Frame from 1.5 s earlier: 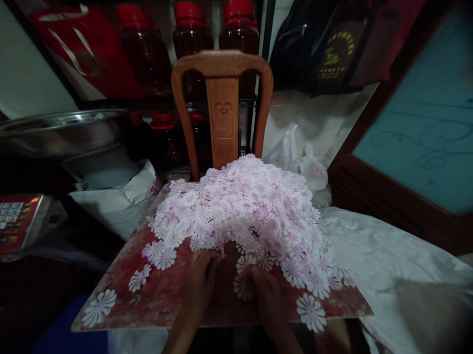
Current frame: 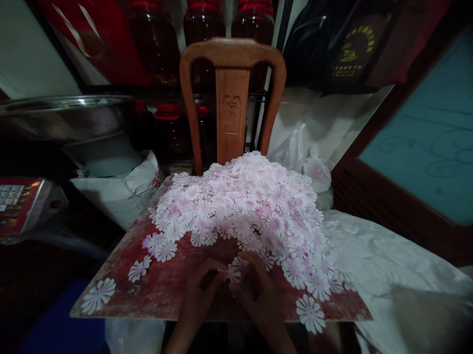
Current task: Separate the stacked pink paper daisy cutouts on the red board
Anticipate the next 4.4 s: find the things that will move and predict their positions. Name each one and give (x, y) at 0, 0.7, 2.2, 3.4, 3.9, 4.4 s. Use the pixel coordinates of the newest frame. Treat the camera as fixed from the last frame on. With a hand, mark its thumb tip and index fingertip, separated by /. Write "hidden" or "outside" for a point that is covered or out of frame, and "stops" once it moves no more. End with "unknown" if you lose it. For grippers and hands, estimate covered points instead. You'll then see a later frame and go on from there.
pink paper daisy cutout: hidden (232, 286) hidden (239, 295) stops
left hand: (224, 272)/(222, 270) (215, 266)/(214, 259) (223, 280)/(219, 266) (219, 275)/(215, 273) (215, 270)/(211, 267) (222, 281)/(221, 272)
right hand: (236, 283)/(241, 259) (241, 281)/(239, 292) (233, 282)/(240, 256) (241, 279)/(241, 278) (243, 280)/(238, 276) (238, 279)/(235, 278)

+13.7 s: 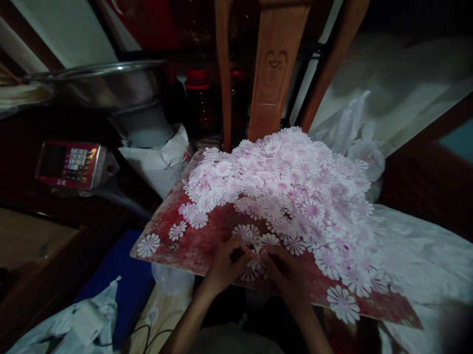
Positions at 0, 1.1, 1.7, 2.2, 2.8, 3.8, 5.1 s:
torn pink paper daisy piece: hidden hidden (258, 255) (258, 252) (259, 255) (230, 240) (205, 229)
left hand: (254, 252)/(249, 257) (247, 245)/(248, 242) (254, 256)/(251, 263) (253, 256)/(249, 266) (248, 250)/(246, 262) (224, 238)/(227, 246) (226, 238)/(225, 239)
right hand: (264, 257)/(262, 253) (280, 257)/(278, 254) (266, 265)/(266, 252) (267, 261)/(266, 254) (271, 261)/(269, 263) (286, 258)/(282, 257) (275, 251)/(274, 243)

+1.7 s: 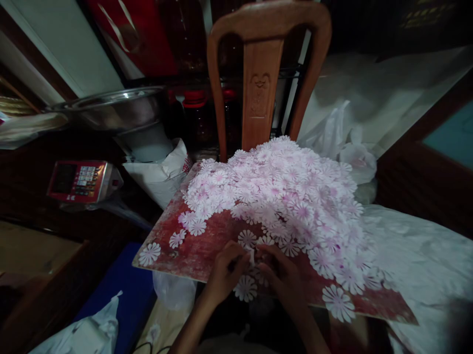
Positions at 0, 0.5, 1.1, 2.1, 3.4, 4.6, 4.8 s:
torn pink paper daisy piece: (251, 256) (252, 253) (252, 257) (226, 243) (203, 234) (212, 236) (212, 236)
pink paper daisy cutout: (265, 245) (265, 245) (265, 245) (265, 245) (262, 244) (275, 239) (276, 239)
left hand: (247, 257)/(246, 265) (246, 258)/(244, 268) (242, 252)/(242, 264) (219, 242)/(223, 251) (222, 242)/(221, 243) (260, 236)/(259, 242) (263, 238)/(264, 232)
right hand: (259, 265)/(258, 254) (260, 261)/(259, 256) (263, 262)/(262, 264) (277, 258)/(274, 258) (268, 252)/(268, 245) (279, 250)/(278, 249) (279, 249)/(283, 255)

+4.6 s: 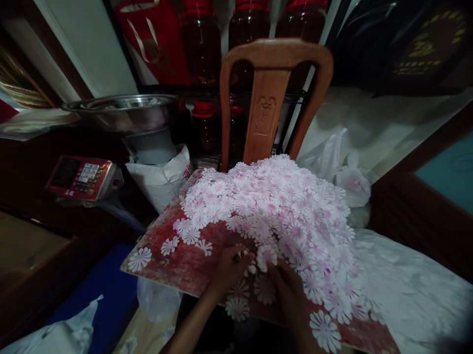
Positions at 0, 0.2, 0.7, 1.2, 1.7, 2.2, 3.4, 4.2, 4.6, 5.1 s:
pink paper daisy cutout: (239, 290) (239, 290) (239, 290) (239, 290) (239, 290) (239, 290) (239, 293) hidden hidden (230, 292)
pink paper daisy cutout: (240, 257) (240, 257) (240, 257) (240, 257) (240, 257) (240, 257) (240, 257) (240, 257) (246, 266) (243, 273)
pink paper daisy cutout: (267, 258) (268, 258) (253, 266) (254, 255) (255, 259) (250, 261) (248, 277) (254, 286) hidden hidden
left hand: (252, 253)/(251, 258) (256, 256)/(257, 249) (252, 252)/(246, 264) (252, 258)/(244, 271) (248, 250)/(247, 259) (244, 248)/(245, 255) (240, 287)/(237, 283) (241, 278)/(241, 268) (236, 272)/(234, 276) (229, 269)/(237, 279)
right hand: (270, 269)/(269, 268) (270, 268)/(273, 274) (266, 269)/(265, 274) (263, 270)/(262, 263) (270, 280)/(275, 297) (266, 271)/(264, 265) (265, 281)/(261, 275) (257, 280)/(257, 272) (250, 294)/(250, 287) (253, 281)/(250, 266)

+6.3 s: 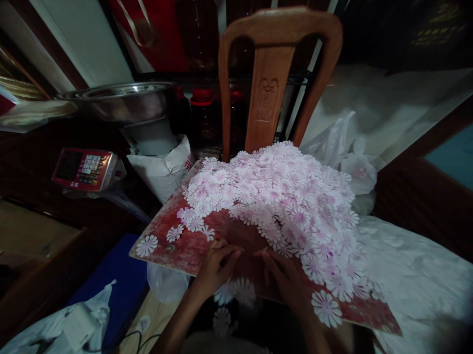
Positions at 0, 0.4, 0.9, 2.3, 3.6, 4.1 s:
left hand: (237, 255)/(242, 254) (229, 247)/(232, 255) (231, 245)/(232, 253) (251, 199)/(251, 204) (246, 204)/(247, 207) (253, 204)/(253, 206)
right hand: (264, 256)/(256, 252) (303, 249)/(286, 240) (277, 248)/(283, 230) (266, 203)/(266, 205) (273, 198)/(269, 193) (266, 202)/(262, 209)

